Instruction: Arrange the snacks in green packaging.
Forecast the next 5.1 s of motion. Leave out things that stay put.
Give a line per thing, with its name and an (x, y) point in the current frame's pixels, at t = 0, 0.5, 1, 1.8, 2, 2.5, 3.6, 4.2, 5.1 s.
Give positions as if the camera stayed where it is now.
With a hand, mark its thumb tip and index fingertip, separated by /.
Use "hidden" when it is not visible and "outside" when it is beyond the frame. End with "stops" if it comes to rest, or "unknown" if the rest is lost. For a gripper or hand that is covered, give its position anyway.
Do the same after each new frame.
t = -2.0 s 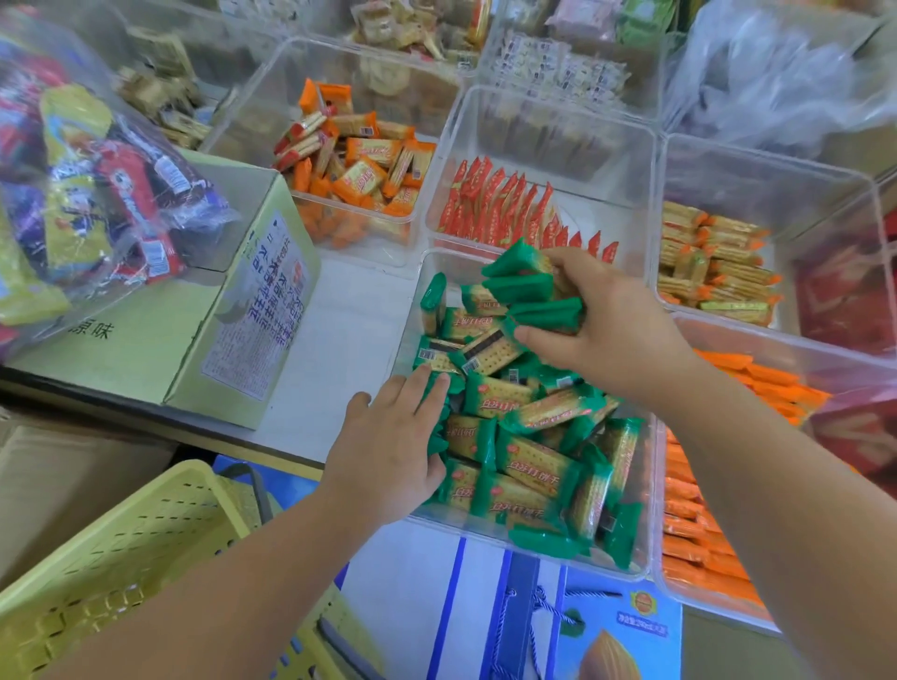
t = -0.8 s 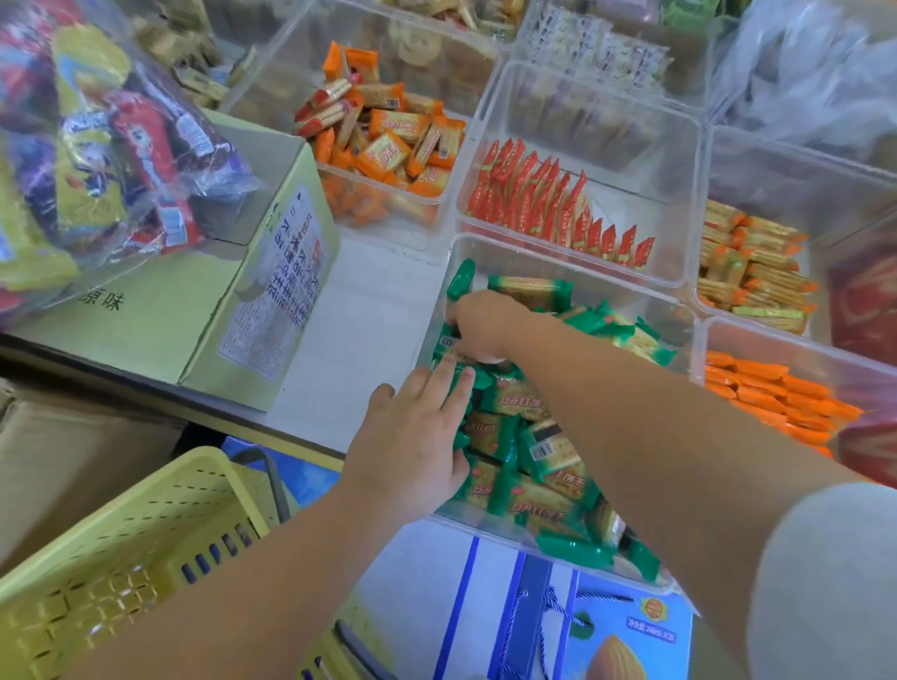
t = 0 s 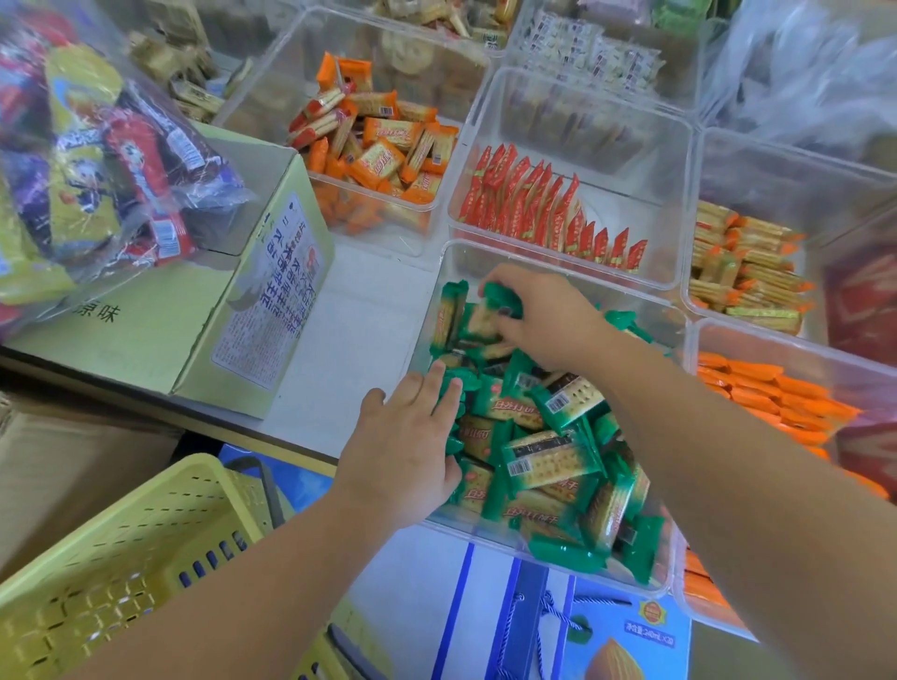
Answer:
green cracker packet: (448, 317) (448, 317) (448, 317) (448, 317) (448, 317) (448, 317) (448, 317) (449, 283) (448, 307)
right hand: (495, 318)/(483, 287) (566, 338)/(563, 305) (473, 339)/(476, 335) (462, 359)/(465, 338) (460, 362)/(470, 332) (451, 357)/(461, 340) (457, 361)/(470, 354) (469, 349)/(450, 328) (461, 326)/(455, 330)

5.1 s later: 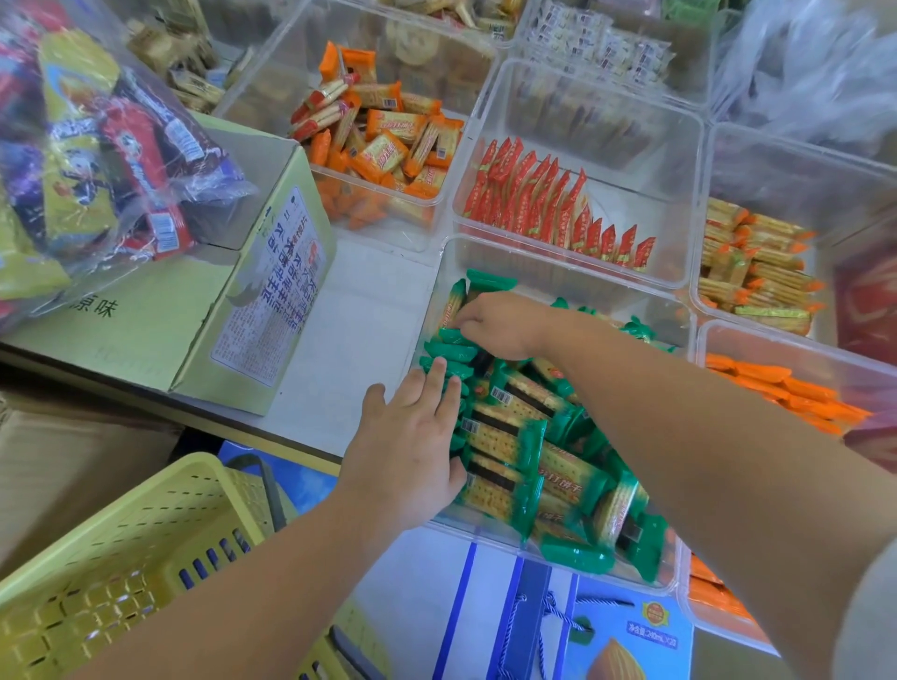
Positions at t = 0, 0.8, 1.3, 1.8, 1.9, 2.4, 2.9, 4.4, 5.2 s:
left hand: (461, 453)/(449, 374) (459, 454)/(447, 378) (460, 452)/(448, 376) (459, 454)/(448, 376) (460, 455)/(449, 377) (464, 451)/(453, 372) (460, 455)/(452, 379) (474, 353)/(463, 314) (453, 334)/(474, 272)
right hand: (465, 324)/(459, 328) (485, 313)/(465, 299) (486, 310)/(467, 302) (500, 336)/(471, 314) (497, 328)/(473, 312) (459, 330)/(450, 307) (493, 289)/(494, 278) (539, 333)/(537, 312) (494, 294)/(488, 302)

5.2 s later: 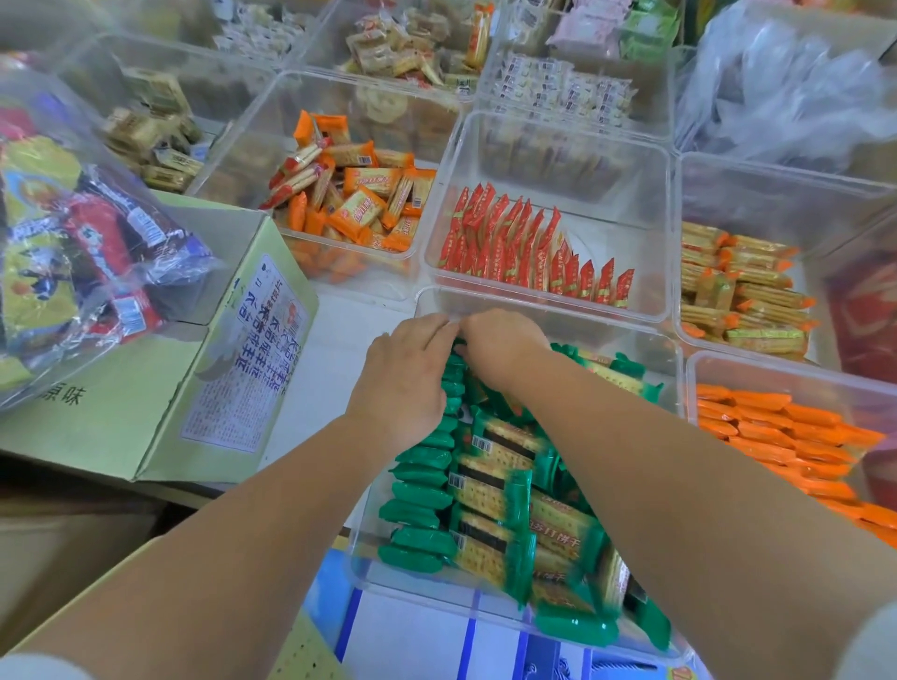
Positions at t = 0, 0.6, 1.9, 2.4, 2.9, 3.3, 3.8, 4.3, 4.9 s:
stack of green cracker packets: hidden hidden hidden hidden hidden hidden hidden (487, 513) (566, 541)
left hand: (434, 386)/(451, 321) (436, 389)/(446, 352) (421, 365)/(404, 291) (419, 362)/(404, 290) (406, 423)/(377, 390) (385, 514)/(368, 454) (448, 561)/(457, 493) (462, 570)/(456, 514) (507, 583)/(497, 511)
right hand: (475, 340)/(470, 348) (517, 371)/(509, 336) (452, 324)/(461, 341) (456, 324)/(468, 347) (450, 458)/(428, 475) (444, 456)/(418, 482) (452, 538)/(476, 433) (524, 568)/(510, 488) (604, 648)/(583, 558)

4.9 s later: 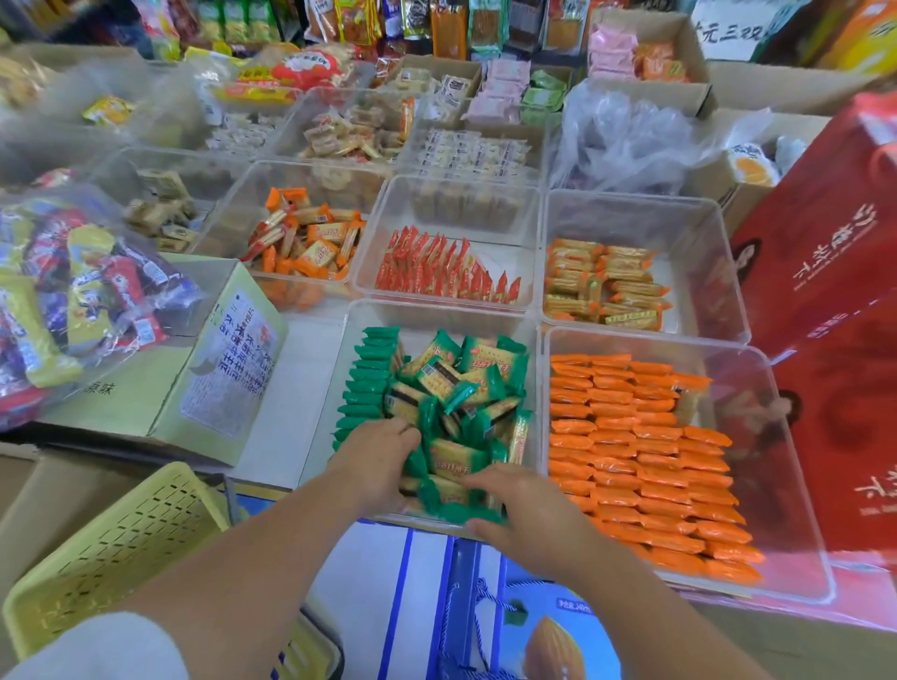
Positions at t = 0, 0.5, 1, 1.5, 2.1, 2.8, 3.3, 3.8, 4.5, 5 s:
stack of green cracker packets: (451, 463) (440, 460) (414, 489) (475, 440) (477, 455) (480, 453) (499, 437) (505, 434) (506, 434) (495, 439)
handful of green cracker packets: hidden hidden hidden hidden (439, 498) (438, 489) (447, 495) (462, 506) (398, 401) (407, 341)
green cracker packet: hidden hidden hidden hidden hidden hidden hidden hidden (406, 427) (407, 393)
left hand: (417, 503)/(410, 454) (429, 465)/(415, 428) (427, 488)/(411, 448) (419, 445)/(418, 458) (466, 427)/(447, 456) (468, 428)/(455, 458) (469, 470)/(466, 473) (492, 498)/(483, 474) (397, 396)/(398, 392) (405, 365)/(373, 323)
right hand: (465, 520)/(457, 468) (480, 488)/(473, 471) (429, 449)/(420, 433) (461, 440)/(498, 394) (470, 454)/(500, 407) (479, 444)/(506, 409) (507, 426)/(521, 405) (517, 417)/(522, 405) (519, 421)/(521, 411) (506, 424)/(516, 405)

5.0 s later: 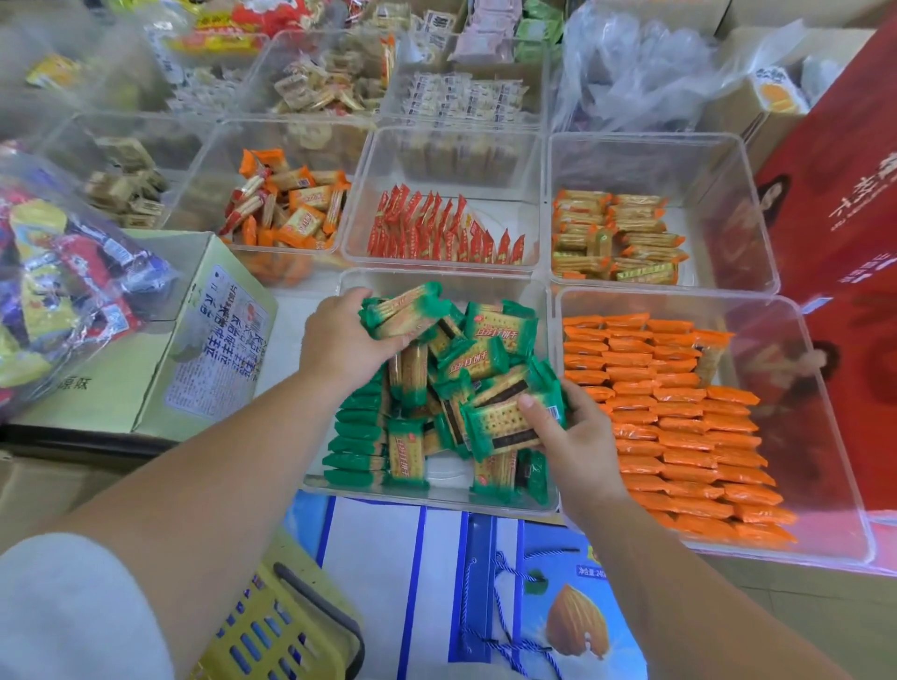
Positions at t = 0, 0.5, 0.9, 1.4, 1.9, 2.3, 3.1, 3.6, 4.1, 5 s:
stack of green cracker packets: (510, 414) (511, 415) (508, 418) (503, 423) (495, 426) (423, 431) (418, 456) (418, 460) (407, 456) (410, 462)
handful of green cracker packets: (406, 311) (395, 296) stops
green cracker packet: (411, 367) (395, 326) stops
green cracker packet: (406, 456) (412, 462) (415, 461) (391, 354) (359, 375) stops
left hand: (406, 338)/(368, 294) (413, 446)/(417, 435) (401, 440)/(418, 429) (387, 349)/(371, 338) (366, 413)/(340, 394) (356, 450)/(349, 440) (417, 470)/(409, 430) (414, 476)/(408, 432) (405, 478)/(400, 421) (396, 474)/(407, 442)
right hand: (522, 397)/(530, 375) (521, 398)/(529, 377) (518, 402)/(526, 380) (512, 403)/(523, 381) (497, 407)/(513, 381) (404, 435)/(428, 379) (422, 424)/(405, 426) (434, 457)/(421, 437) (425, 465)/(426, 446) (424, 436)/(426, 415)

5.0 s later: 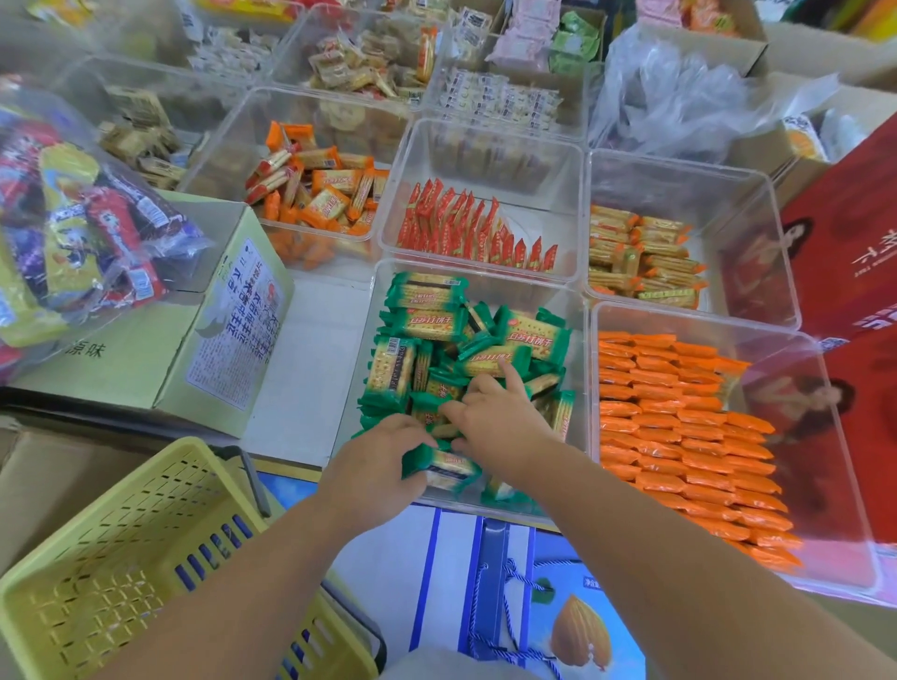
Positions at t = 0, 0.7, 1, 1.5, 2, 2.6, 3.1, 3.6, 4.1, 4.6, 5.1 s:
left hand: (424, 474)/(436, 442) (427, 472)/(418, 473) (433, 472)/(402, 468) (378, 431)/(336, 378) (380, 438)/(337, 377) (425, 461)/(412, 443) (434, 456)/(439, 457) (418, 402)/(424, 395) (406, 408)/(416, 413) (426, 420)/(424, 426) (427, 409)/(432, 403)
right hand: (453, 437)/(454, 416) (419, 434)/(415, 406) (419, 435)/(421, 414) (408, 480)/(431, 421) (421, 472)/(448, 417) (451, 440)/(454, 428) (445, 422)/(439, 436) (441, 427)/(437, 430) (437, 428)/(434, 440) (424, 444)/(430, 459) (468, 404)/(449, 373)

